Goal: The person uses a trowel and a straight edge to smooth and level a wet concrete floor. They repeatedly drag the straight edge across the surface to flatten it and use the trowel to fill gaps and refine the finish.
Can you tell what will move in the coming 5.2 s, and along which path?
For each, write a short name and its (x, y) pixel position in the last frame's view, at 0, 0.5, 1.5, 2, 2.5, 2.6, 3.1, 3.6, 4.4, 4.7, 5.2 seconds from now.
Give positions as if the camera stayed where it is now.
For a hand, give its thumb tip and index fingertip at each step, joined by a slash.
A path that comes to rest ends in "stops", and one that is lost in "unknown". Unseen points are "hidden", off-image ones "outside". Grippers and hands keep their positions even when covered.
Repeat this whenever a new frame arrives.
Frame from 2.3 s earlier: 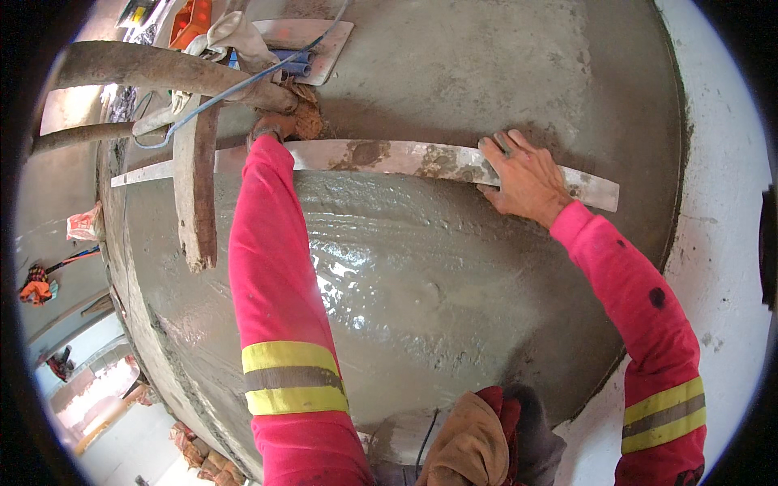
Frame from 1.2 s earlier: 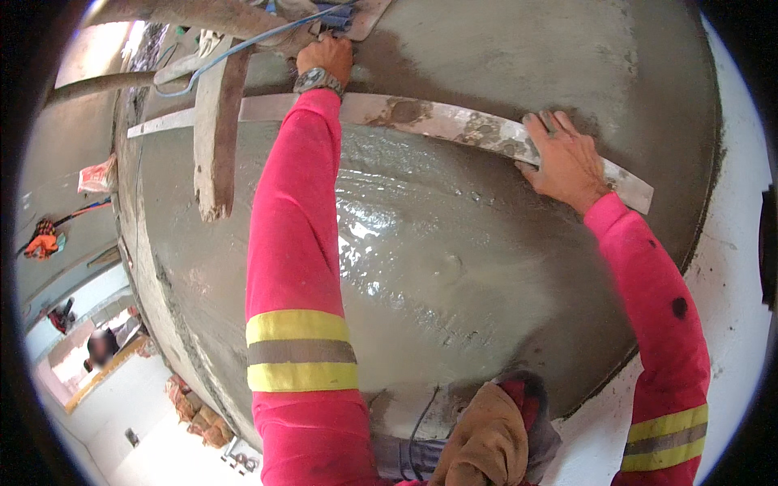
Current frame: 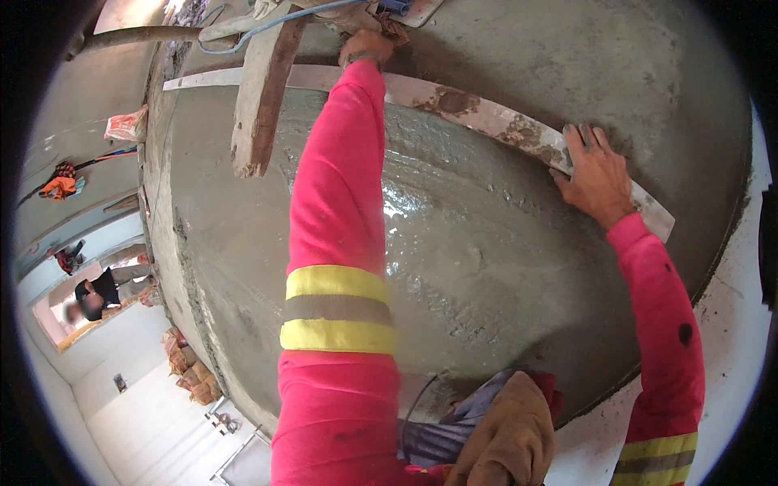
orange-handled trowel: hidden hidden hidden hidden hidden hidden hidden hidden (325, 387) (267, 396) (290, 394)
brown paper scrap: (394, 32) (415, 14) outside stops
left hand: (407, 42)/(391, 36) outside (311, 428)/(304, 416) (308, 444)/(296, 432) (326, 427)/(317, 411) (325, 416)/(315, 404) (346, 418)/(338, 412) (282, 421)/(284, 416) (323, 382)/(325, 388) (278, 398)/(279, 397) (305, 432)/(293, 419)
right hand: (568, 170)/(576, 127) (567, 169)/(574, 126) (543, 156)/(572, 112) (306, 264)/(315, 256) (343, 328)/(343, 317) (350, 317)/(348, 306) (340, 310)/(338, 300) (325, 312)/(335, 293) (354, 319)/(360, 308) (298, 367)/(300, 354) (305, 412)/(301, 387)

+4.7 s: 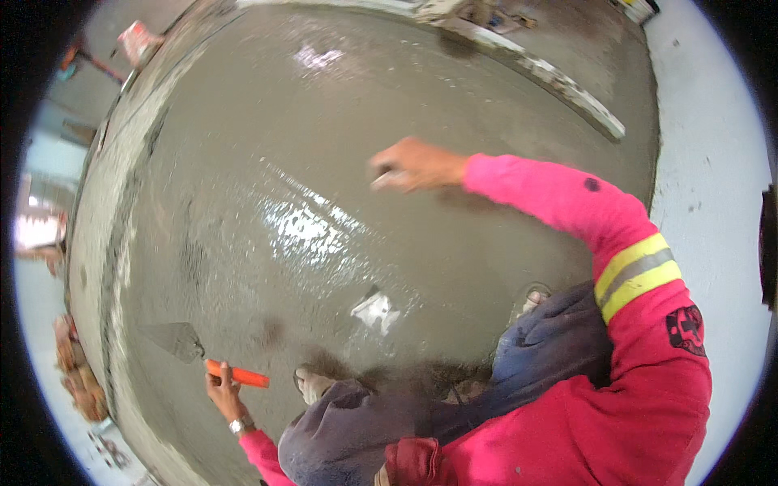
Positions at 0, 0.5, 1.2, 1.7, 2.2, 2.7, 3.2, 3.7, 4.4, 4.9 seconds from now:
orange-handled trowel: (204, 358) (409, 175) (453, 80) (545, 109) (535, 133) (580, 155) (559, 194) (556, 210) (593, 188) (569, 208)
left hand: (225, 364)/(224, 365) (385, 302)/(363, 268) (410, 342)/(397, 320) (405, 327)/(393, 303) (403, 326)/(391, 303) (395, 327)/(384, 302) stops
right hand: (380, 190)/(382, 179) (435, 201)/(413, 183) (454, 81)/(451, 83) (554, 116)/(546, 116) (546, 144)/(535, 141) (583, 174)/(577, 162) (579, 213)/(563, 199) (581, 234)/(562, 213) (604, 218)/(594, 199) (588, 231)/(578, 214)

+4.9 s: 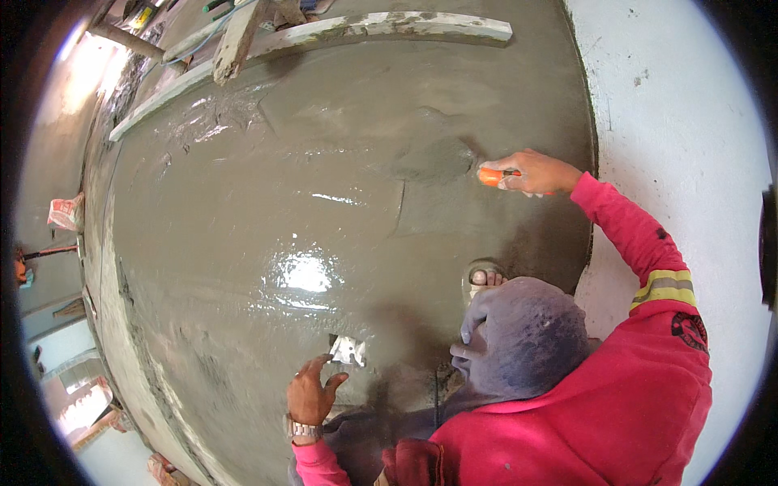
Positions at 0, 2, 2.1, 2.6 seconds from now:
orange-handled trowel: (470, 169) (475, 207) (474, 214) (455, 222)
right hand: (505, 186)/(487, 168) (498, 249)/(499, 219) (499, 254)/(497, 225) (487, 247)/(479, 213)

